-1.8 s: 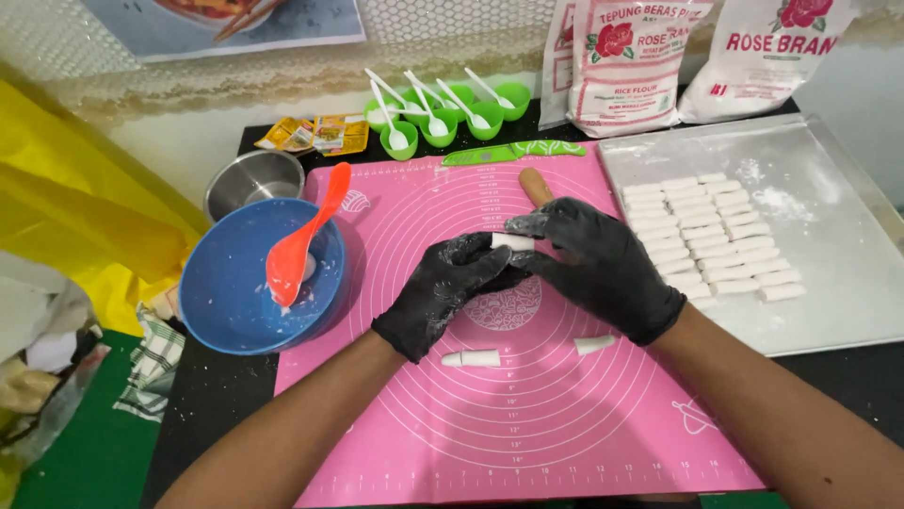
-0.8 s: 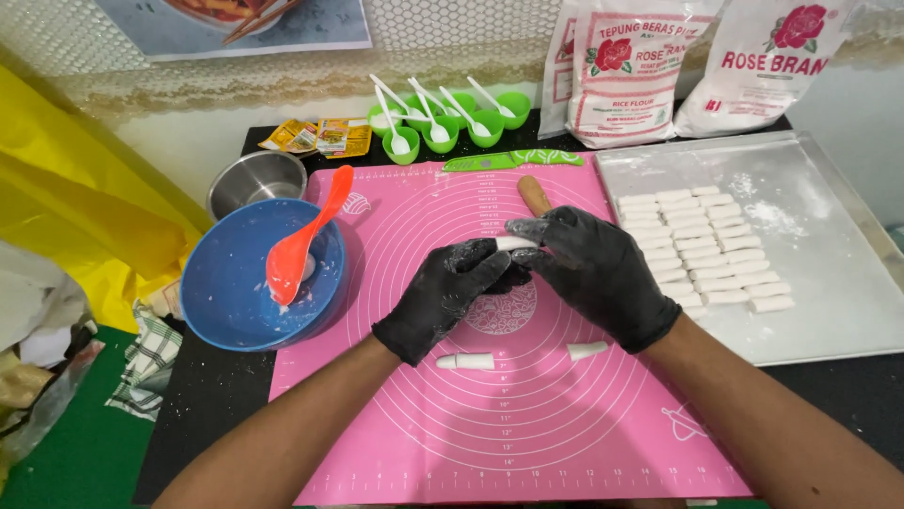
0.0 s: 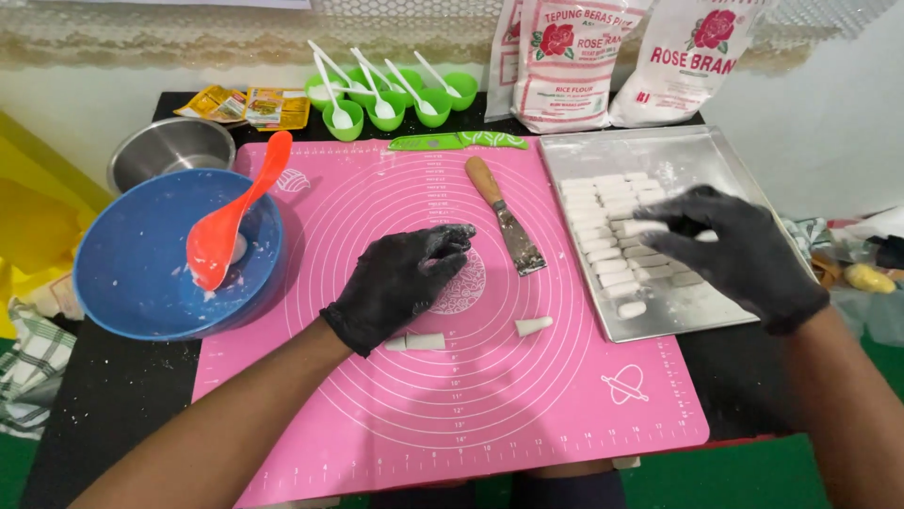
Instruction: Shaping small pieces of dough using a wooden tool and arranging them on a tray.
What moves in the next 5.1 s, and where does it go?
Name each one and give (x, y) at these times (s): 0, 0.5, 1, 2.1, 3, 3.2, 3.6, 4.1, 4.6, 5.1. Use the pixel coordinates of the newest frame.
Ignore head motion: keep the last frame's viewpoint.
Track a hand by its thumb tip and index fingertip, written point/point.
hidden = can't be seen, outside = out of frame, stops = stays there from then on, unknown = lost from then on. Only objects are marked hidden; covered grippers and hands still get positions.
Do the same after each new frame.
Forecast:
wooden-handled metal scraper: (504, 215) (504, 215) (504, 215) (504, 215) (504, 215) (504, 215) (504, 215) (504, 215) (486, 226) (439, 226)
white dough cylinder: (646, 228) (662, 284) (658, 287) stops
left hand: (460, 256)/(470, 235) (465, 265)/(472, 241) (464, 266)/(472, 243) (463, 267)/(471, 245) (462, 268)/(470, 244) (461, 267)/(471, 245) (459, 266)/(471, 247) (466, 263)/(467, 240) (450, 215)/(453, 207) (430, 195)/(437, 198)
right hand: (646, 241)/(638, 213) (681, 300)/(672, 264) (675, 307)/(655, 293) (683, 305)/(665, 275) (691, 298)/(675, 275) (689, 295)/(672, 269) (690, 277)/(674, 257) (522, 214)/(516, 187) (493, 247)/(488, 218) (429, 260)/(439, 246)

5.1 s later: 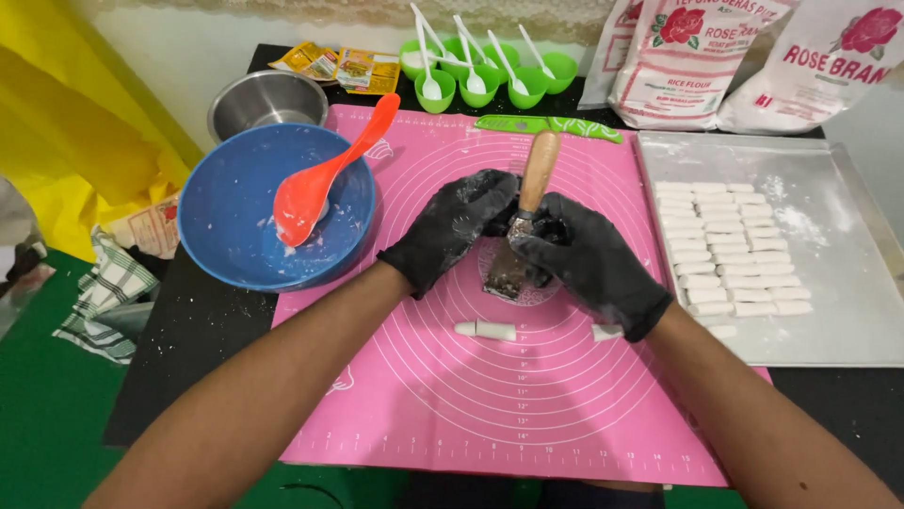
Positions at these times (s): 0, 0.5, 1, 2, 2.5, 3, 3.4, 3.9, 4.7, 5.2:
wooden-handled metal scraper: (525, 215) (508, 237) (503, 252) (595, 154) (596, 160) (586, 171) (587, 173) (610, 141) (533, 166) (533, 166)
white dough cylinder: (496, 331) (496, 331) (498, 344) (536, 238) (542, 224) (532, 221) (533, 221) (534, 222) (536, 190) (543, 191)
left hand: (521, 181)/(524, 185) (520, 192)/(525, 184) (518, 194)/(524, 185) (534, 202)/(545, 232) (531, 207)/(542, 225) (524, 204)/(536, 219) (522, 203)/(533, 218) (526, 198)/(540, 213) (539, 199)/(541, 190) (538, 208)/(547, 208)
right hand: (507, 248)/(518, 235) (500, 272)/(499, 246) (497, 289)/(494, 269) (565, 181)/(574, 170) (556, 185)/(576, 170) (552, 200)/(571, 182) (550, 200)/(571, 181) (575, 178)/(601, 168) (563, 194)/(562, 177) (552, 200)/(549, 190)

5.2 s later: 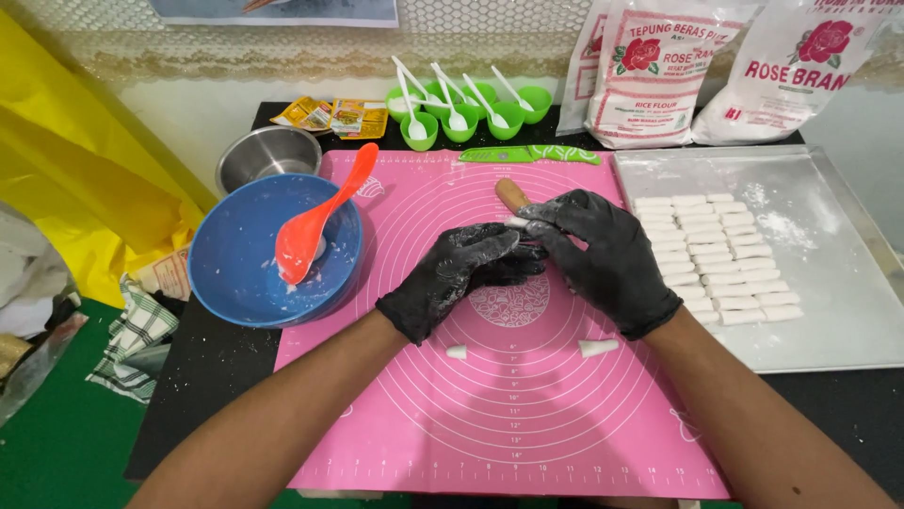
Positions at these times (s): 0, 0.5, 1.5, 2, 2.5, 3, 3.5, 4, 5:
white dough cylinder: (517, 222) (515, 225) (518, 234) (517, 229) (524, 234) (523, 245) stops
left hand: (517, 237)/(529, 235) (500, 218)/(524, 234) (497, 209)/(533, 235) (494, 203)/(533, 232) (510, 227)/(519, 226) (512, 238)/(514, 216) (515, 243)/(511, 209) (500, 238)/(502, 204) (499, 226)/(503, 204)
right hand: (531, 229)/(527, 219) (536, 231)/(527, 226) (530, 233)/(525, 225) (522, 234)/(523, 219) (513, 238)/(513, 231) (526, 248)/(516, 246) (516, 249)/(514, 239) (516, 250)/(516, 240) (511, 258)/(520, 226)

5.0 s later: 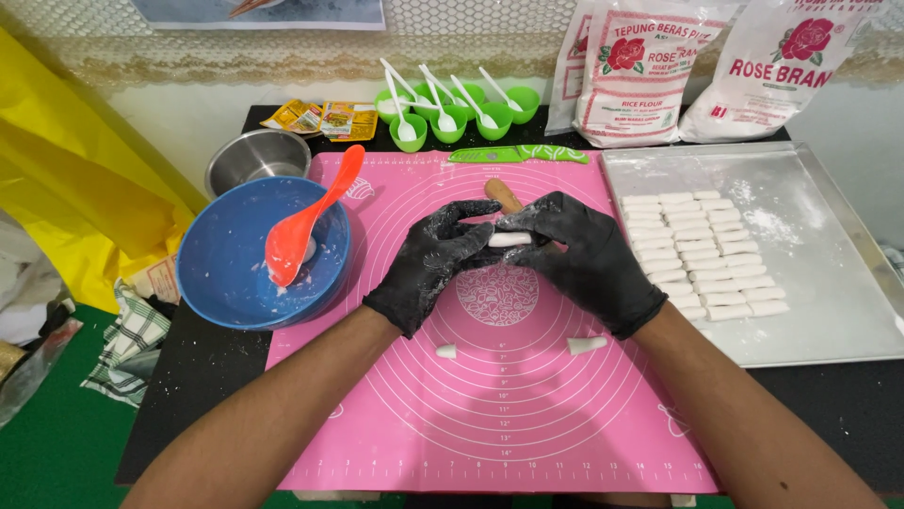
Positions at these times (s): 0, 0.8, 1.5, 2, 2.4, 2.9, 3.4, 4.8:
white dough cylinder: (510, 239) (513, 240) (646, 164) (637, 182) (629, 184) stops
left hand: (488, 224)/(492, 202) (499, 231)/(499, 215) (486, 232)/(496, 211) (497, 232)/(503, 215) (493, 233)/(500, 219) (497, 236)/(504, 222) (487, 235)/(497, 219) (491, 236)/(499, 230)
right hand: (499, 255)/(508, 224) (505, 255)/(508, 233) (640, 178)/(634, 160) (626, 190)/(624, 173) (625, 194)/(622, 171) (630, 191)/(625, 174) (638, 190)/(623, 185) (648, 188)/(631, 180)

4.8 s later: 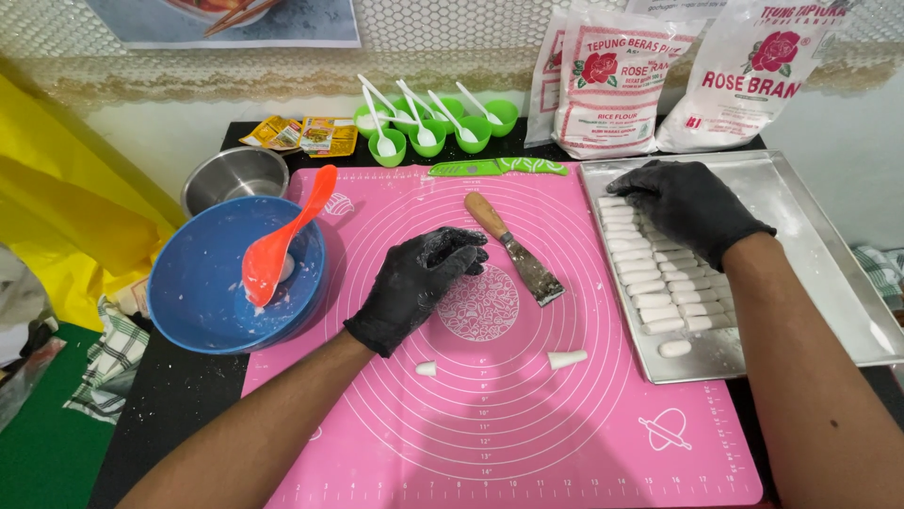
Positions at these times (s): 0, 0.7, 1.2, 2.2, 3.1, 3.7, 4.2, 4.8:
tapered white dough piece: (566, 359) (566, 359) (566, 359) (564, 361) (420, 373) (495, 254) stops
left hand: (473, 250)/(480, 244) (473, 251)/(481, 244) (474, 253)/(480, 247) (487, 256)/(488, 253) (484, 248)/(490, 249) (480, 242)/(498, 246) (485, 237)/(502, 231) (489, 249)/(495, 231)
right hand: (629, 198)/(613, 189) (632, 197)/(607, 190) (633, 206)/(600, 191) (569, 375)/(554, 349) (418, 388)/(406, 358) (494, 276)/(501, 236) (488, 268)/(500, 246) (495, 268)/(506, 247)

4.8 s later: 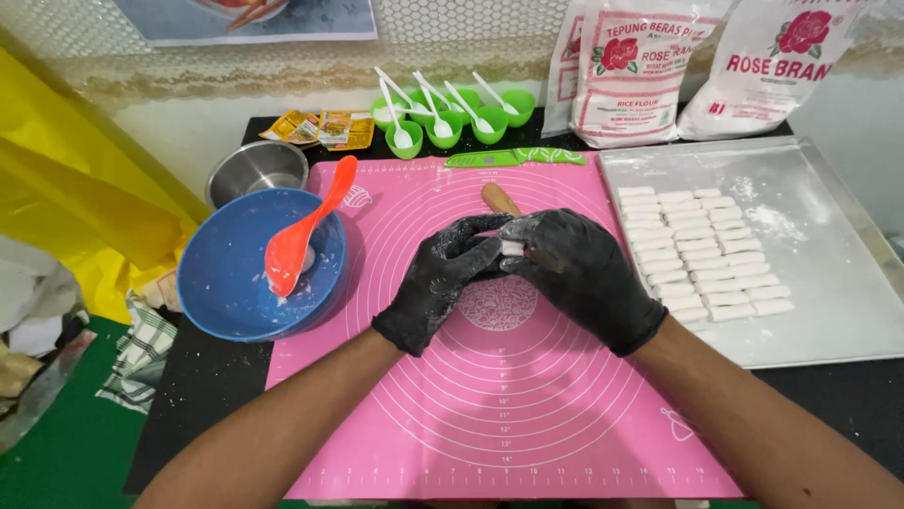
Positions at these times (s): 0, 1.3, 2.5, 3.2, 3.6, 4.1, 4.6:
tapered white dough piece: (511, 249) (511, 241) (516, 250) (521, 260) (524, 263) (511, 255) (523, 255)
left hand: (503, 239)/(508, 221) (499, 228)/(517, 213) (510, 240)/(517, 221) (515, 248)/(515, 220) (523, 257)/(527, 230) (522, 260)/(517, 210) (514, 251)/(519, 221)
right hand: (508, 258)/(520, 238) (503, 247)/(513, 230) (515, 257)/(520, 242) (516, 269)/(526, 261) (519, 268)/(541, 257) (501, 264)/(521, 244) (521, 256)/(528, 247)

